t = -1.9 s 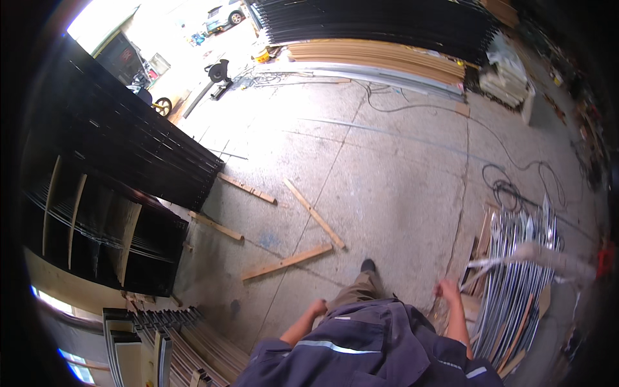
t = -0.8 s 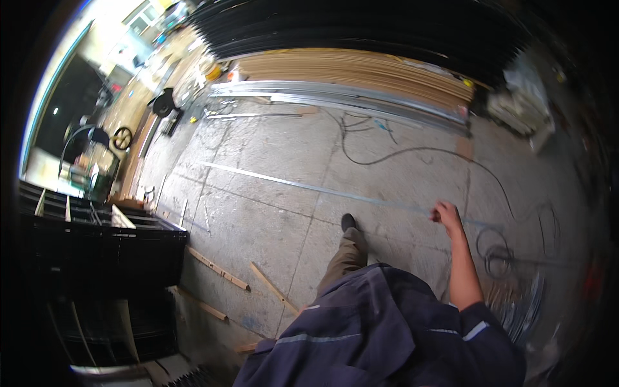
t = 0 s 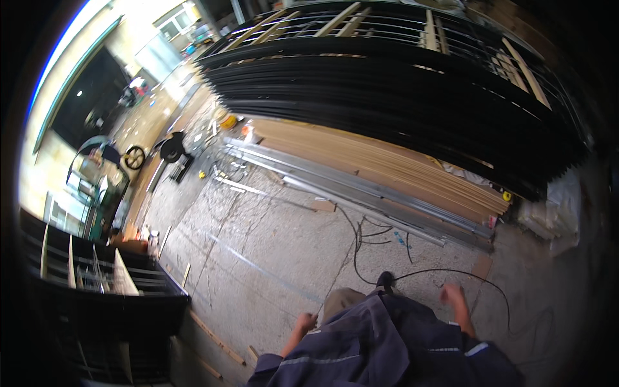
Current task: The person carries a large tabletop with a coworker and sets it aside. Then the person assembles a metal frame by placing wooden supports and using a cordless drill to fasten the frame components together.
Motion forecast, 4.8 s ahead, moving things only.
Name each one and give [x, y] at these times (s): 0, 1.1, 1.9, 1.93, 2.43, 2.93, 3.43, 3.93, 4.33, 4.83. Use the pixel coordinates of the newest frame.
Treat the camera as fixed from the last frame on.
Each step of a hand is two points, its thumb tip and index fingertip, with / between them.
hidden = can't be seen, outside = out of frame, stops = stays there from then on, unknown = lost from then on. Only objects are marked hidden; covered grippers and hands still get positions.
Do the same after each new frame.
black metal frame with wooden slats: [382, 34] [378, 14] [380, 23] [378, 23] [362, 18] [368, 25] [376, 31] [380, 29] [374, 19] outside
left hand: [307, 320]/[304, 326] [329, 83]/[332, 88] [322, 51]/[324, 58] [325, 51]/[326, 58] [332, 58]/[337, 71] [314, 30]/[315, 35] [321, 38]/[319, 42] [320, 42]/[318, 44] [321, 27]/[318, 31] [319, 3]/[316, 10]
right hand: [433, 289]/[432, 295] [436, 58]/[436, 64] [416, 47]/[416, 53] [419, 47]/[418, 53] [428, 57]/[429, 62] [427, 60]/[428, 68] [421, 53]/[422, 59] [428, 55]/[430, 61] [432, 51]/[434, 54] [458, 41]/[459, 45]

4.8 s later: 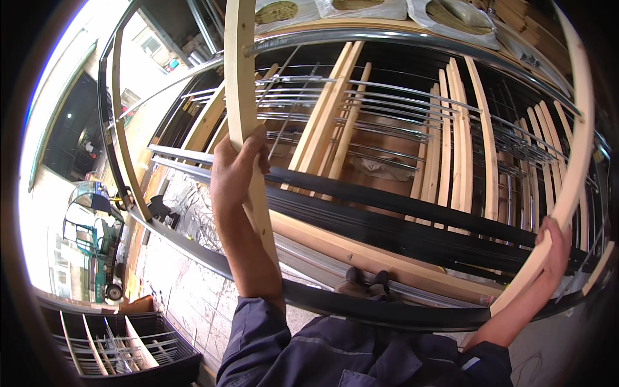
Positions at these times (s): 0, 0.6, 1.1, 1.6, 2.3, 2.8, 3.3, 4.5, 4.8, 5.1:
black metal frame with wooden slats: [426, 44] [338, 219] outside hidden hidden hidden hidden hidden hidden hidden
left hand: [262, 130]/[263, 142] [188, 287]/[198, 280] [181, 334]/[188, 321] outside unknown
right hand: [551, 217]/[548, 224] [504, 382]/[524, 367] outside unknown

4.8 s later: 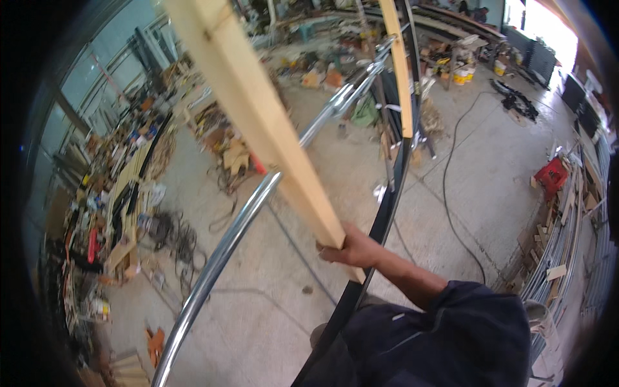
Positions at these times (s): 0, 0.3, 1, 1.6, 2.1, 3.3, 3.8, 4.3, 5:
black metal frame with wooden slats: [213, 266] [224, 163] [270, 63] [263, 42] [260, 31] [229, 40] [219, 54] [216, 68] [215, 76]
left hand: outside [159, 358]/[177, 359] [211, 123]/[218, 134] [230, 72]/[233, 78] [243, 57]/[242, 64] [237, 47]/[241, 50] [233, 57]/[235, 59] [233, 68]/[236, 69] [238, 71]/[239, 74]
right hand: [322, 255]/[323, 249] [316, 153]/[317, 149] [321, 56]/[322, 54] [305, 35]/[305, 34] [292, 25]/[292, 24] [250, 35]/[249, 37] [236, 48]/[237, 50] [228, 59]/[229, 60] [226, 62]/[226, 65]

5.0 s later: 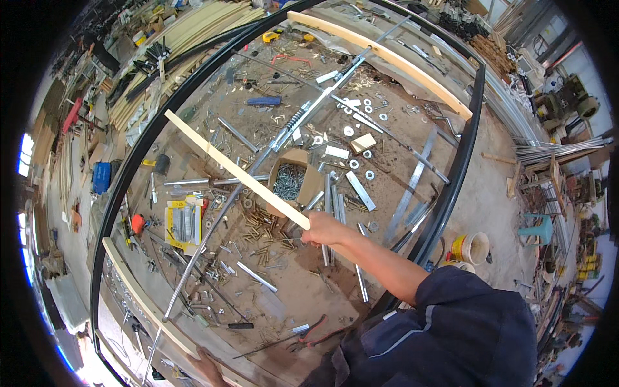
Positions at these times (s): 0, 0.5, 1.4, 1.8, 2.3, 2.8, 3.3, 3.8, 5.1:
black metal frame with wooden slats: [206, 237] [203, 208] [207, 211] [208, 198] [214, 199] [209, 188] [203, 181] [198, 191] [202, 180]
left hand: [195, 346]/[189, 348] [195, 302]/[185, 306] [198, 300]/[188, 305] [191, 297]/[182, 299] [187, 299]/[173, 301] [179, 296]/[167, 297] [177, 288]/[164, 290] [179, 286]/[173, 289] [182, 286]/[172, 289]
right hand: [306, 236]/[307, 225] [331, 178]/[329, 173] [341, 177]/[340, 172] [327, 177]/[338, 161] [344, 204]/[349, 194] [335, 202]/[336, 194] [326, 187]/[330, 177] [331, 184]/[337, 177] [332, 161]/[335, 151]

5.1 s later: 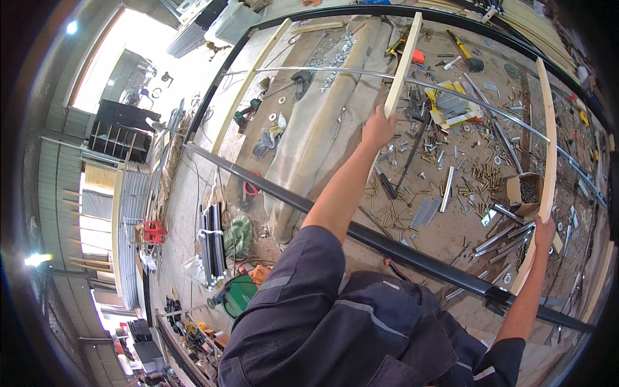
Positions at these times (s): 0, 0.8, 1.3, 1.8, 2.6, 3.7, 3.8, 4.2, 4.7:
black metal frame with wooden slats: [488, 106] [478, 99] [461, 106] [429, 100] [405, 98] [313, 68] stops
beige cloth sheet: [324, 126] [324, 126] [324, 126] [324, 126] [324, 126] [324, 126] [338, 139] [350, 148] [363, 163]
left hand: [396, 117]/[381, 107] [370, 187]/[358, 183] [373, 180]/[365, 177] [290, 290]/[289, 289] [268, 290]/[271, 293] [217, 213]/[220, 216] [221, 204]/[223, 208] [229, 199]/[230, 202] [205, 172]/[207, 176]
right hand: [538, 216]/[543, 215] [544, 213]/[551, 213] [432, 233]/[435, 225] [422, 216]/[431, 212] [363, 163]/[372, 159] [301, 149]/[314, 143] [303, 144]/[315, 139] [317, 142]/[322, 143] [351, 149]/[362, 153]

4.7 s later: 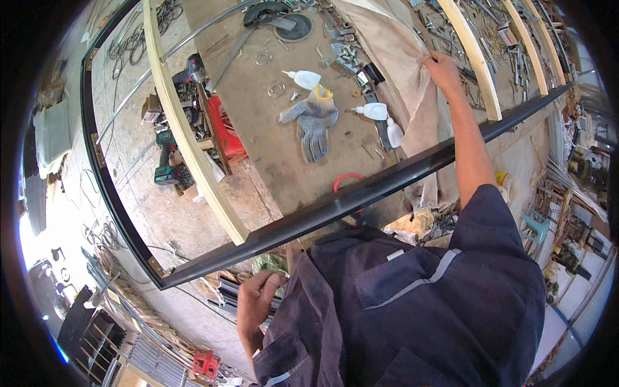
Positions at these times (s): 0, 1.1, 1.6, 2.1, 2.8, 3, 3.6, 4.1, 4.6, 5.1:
black metal frame with wooden slats: [280, 3] [280, 3] [280, 3] [280, 3] [280, 3] [280, 3] [280, 3] outside outside outside
beige cloth sheet: [401, 73] [370, 34] [361, 59] stops
red-handled pliers: [499, 124] [499, 124] [499, 124] [499, 124] [499, 124] [499, 124] [499, 124] [498, 119] [479, 133] [470, 145]
left hand: [275, 279]/[280, 277] [312, 137]/[311, 113] [298, 130]/[296, 116] unknown
right hand: [424, 60]/[425, 59] [419, 71]/[419, 70] [346, 152]/[341, 147] [388, 147]/[385, 140] [403, 142]/[400, 142] [406, 169]/[402, 173] [454, 197]/[449, 194] [498, 134]/[503, 123] [479, 146]/[477, 144] [472, 159]/[469, 158]

